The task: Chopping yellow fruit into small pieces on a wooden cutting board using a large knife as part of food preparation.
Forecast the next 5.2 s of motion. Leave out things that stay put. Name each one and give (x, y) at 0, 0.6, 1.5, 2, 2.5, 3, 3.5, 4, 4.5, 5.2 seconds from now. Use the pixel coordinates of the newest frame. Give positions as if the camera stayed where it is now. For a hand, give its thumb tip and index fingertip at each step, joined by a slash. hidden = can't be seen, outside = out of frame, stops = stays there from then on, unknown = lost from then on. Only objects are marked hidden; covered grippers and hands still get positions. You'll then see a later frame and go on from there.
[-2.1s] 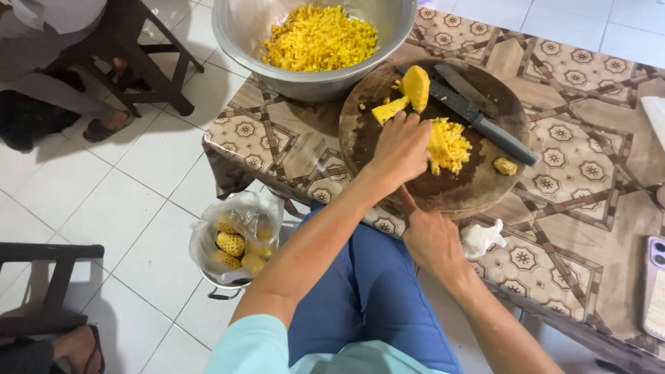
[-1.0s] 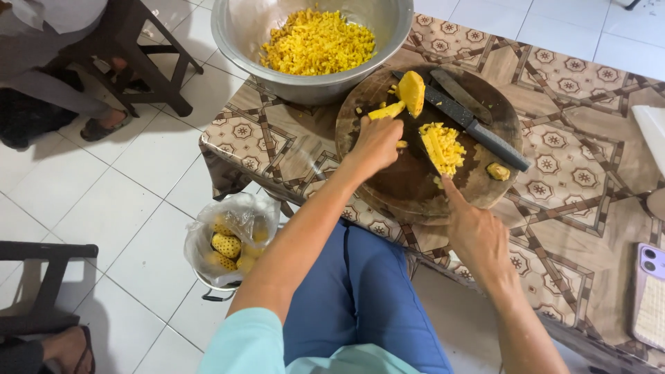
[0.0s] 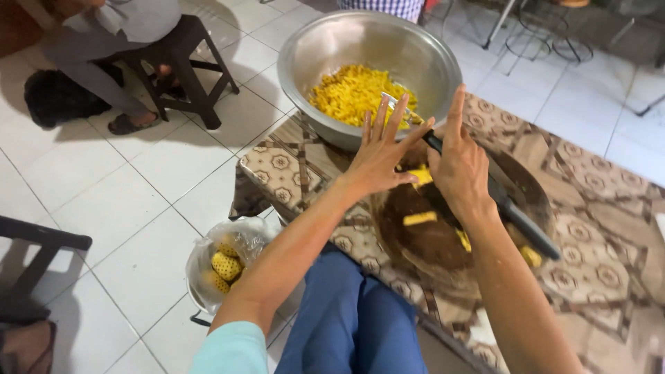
small black-handled knife: (424, 132) (398, 116) (460, 133) (454, 224) (451, 211) (447, 210) (445, 217) (446, 216) (446, 216) (444, 223)
thin pineapple strip: (420, 218) (420, 218) (420, 218) (438, 206) hidden hidden hidden hidden hidden hidden
left hand: (417, 180)/(433, 121) (409, 162)/(404, 90) (383, 97)/(388, 104) (427, 207)/(428, 206) (426, 207)/(433, 204) (423, 214)/(429, 203) (416, 216)/(426, 203) stops
right hand: (432, 152)/(461, 89) (406, 132)/(426, 68) (473, 169)/(473, 138) (470, 267)/(460, 227) (466, 256)/(459, 220) (464, 256)/(456, 219) (467, 260)/(456, 223) (464, 254)/(456, 218) (469, 257)/(458, 220) (462, 264)/(451, 224)

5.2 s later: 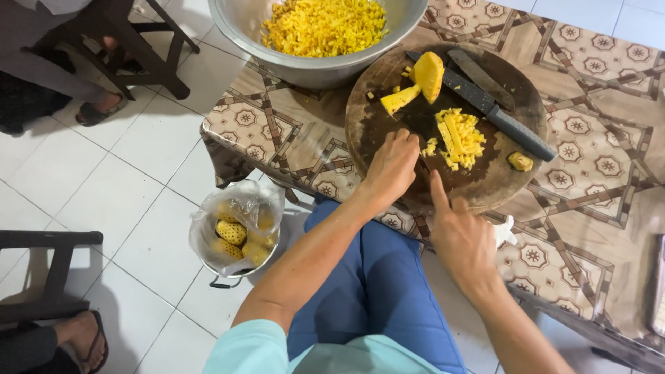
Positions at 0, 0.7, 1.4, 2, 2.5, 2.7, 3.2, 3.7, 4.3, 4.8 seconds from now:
small black-handled knife: (427, 168) (428, 164) (425, 167) (418, 168) (417, 159) (419, 158) (436, 188) (422, 168) (453, 169) (473, 172)
thin pineapple strip: hidden hidden hidden hidden hidden hidden (446, 139) (446, 146) (414, 150) (398, 158)
left hand: (403, 166)/(410, 152) (398, 165)/(405, 149) (397, 164)/(405, 159) (400, 168)/(404, 157) (402, 167)/(403, 157) (395, 160)/(401, 151) (418, 144)/(429, 135) (423, 134)/(432, 138) (404, 149)/(412, 134) (467, 189)/(477, 143)
right hand: (450, 209)/(435, 169) (452, 199)/(439, 165) (451, 208)/(435, 169) (441, 212)/(424, 170) (439, 197)/(425, 160) (442, 197)/(427, 162) (458, 213)/(443, 182) (439, 205)/(427, 171) (467, 190)/(463, 161) (489, 185)/(494, 154)

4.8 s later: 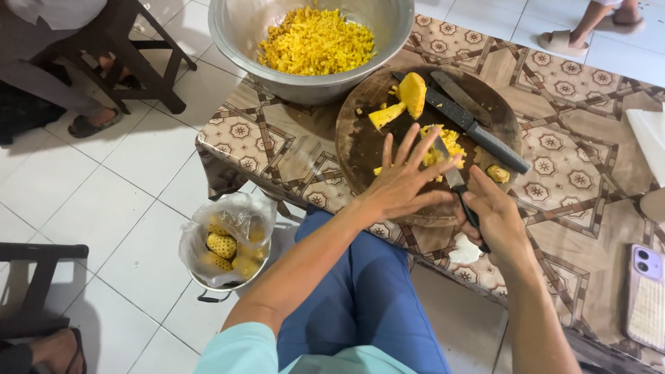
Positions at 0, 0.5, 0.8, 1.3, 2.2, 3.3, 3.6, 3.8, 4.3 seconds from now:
small black-handled knife: (456, 183) (458, 190) (457, 184) (457, 183) (424, 186) (418, 172) (424, 170) (418, 179) (416, 181)
left hand: (452, 199)/(460, 157) (447, 183)/(454, 133) (451, 229)/(467, 173) (428, 157)/(418, 132) (407, 167)/(405, 168) (393, 171)/(397, 161) (388, 173)/(395, 162) (388, 174)/(396, 164) (384, 176)/(389, 166)
right hand: (471, 195)/(476, 166) (467, 209)/(493, 186) (469, 204)/(491, 185) (479, 218)/(483, 205) (443, 215)/(433, 192) (438, 212)/(427, 176) (450, 207)/(438, 178) (441, 218)/(426, 182) (438, 220)/(427, 190)

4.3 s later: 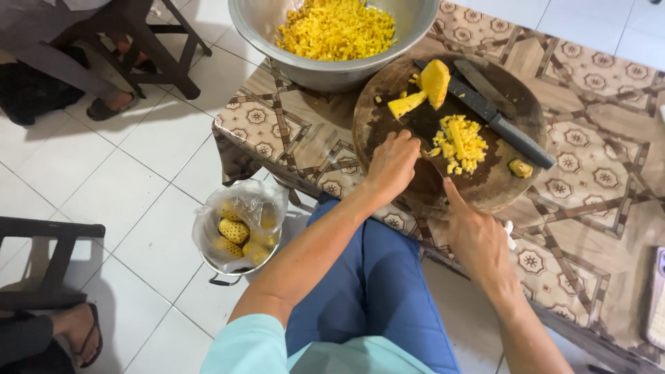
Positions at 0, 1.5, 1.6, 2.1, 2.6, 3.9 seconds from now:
right hand: (460, 211)/(450, 180) (455, 203)/(446, 172) (462, 206)/(453, 178) (450, 201)/(439, 168) (451, 208)/(439, 172) (453, 198)/(441, 166)

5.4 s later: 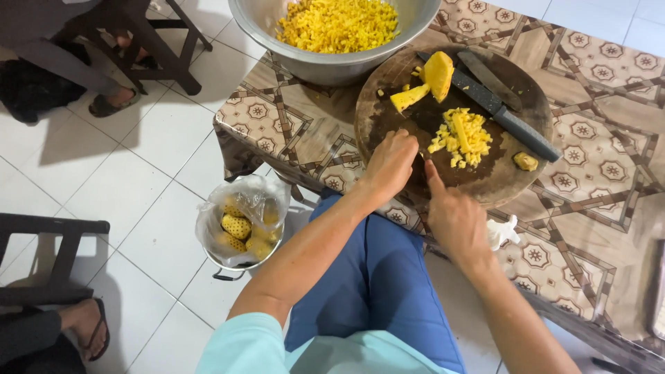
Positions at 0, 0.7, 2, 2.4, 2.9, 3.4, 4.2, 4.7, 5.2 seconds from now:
small black-handled knife: (423, 158) (422, 159) (431, 166) (431, 159) (456, 165) (445, 167) (442, 166) (437, 161) (433, 161)
thin pineapple strip: (460, 133) (460, 133) hidden hidden (420, 145) hidden hidden hidden hidden
left hand: (403, 165)/(406, 155) (395, 162)/(401, 154) (443, 132)/(458, 128) (448, 127)/(460, 128) (410, 150)/(412, 146) (416, 154)/(422, 149) (414, 166)/(422, 151) (413, 162)/(421, 149) (415, 159)/(421, 149)
right hand: (444, 195)/(431, 161) (442, 191)/(433, 164) (445, 196)/(433, 167) (448, 195)/(436, 165) (478, 196)/(467, 165) (469, 205)/(458, 168) (466, 203)/(452, 168) (456, 206)/(446, 168) (448, 209)/(440, 164)

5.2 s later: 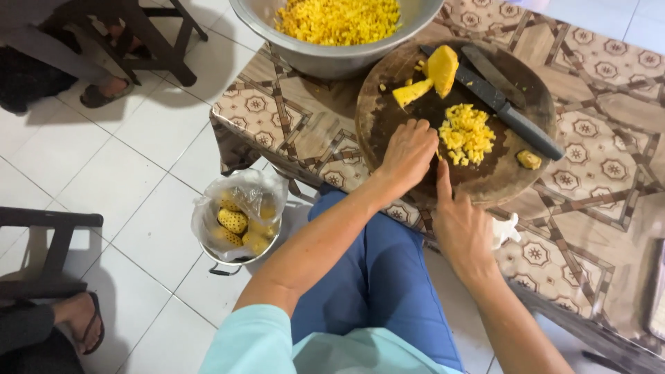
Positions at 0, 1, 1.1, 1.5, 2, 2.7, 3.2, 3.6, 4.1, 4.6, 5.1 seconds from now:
left hand: (419, 156)/(425, 146) (406, 158)/(416, 142) (407, 159)/(417, 141) (409, 153)/(420, 140) (405, 159)/(418, 139) (411, 160)/(424, 140) stops
right hand: (452, 206)/(446, 161) (463, 196)/(454, 162) (460, 202)/(453, 167) (458, 201)/(446, 160) (464, 197)/(457, 163) (465, 205)/(457, 162) (456, 196)/(449, 157) (467, 199)/(460, 158) (465, 204)/(457, 159) (455, 195)/(447, 154) (457, 196)/(445, 155)

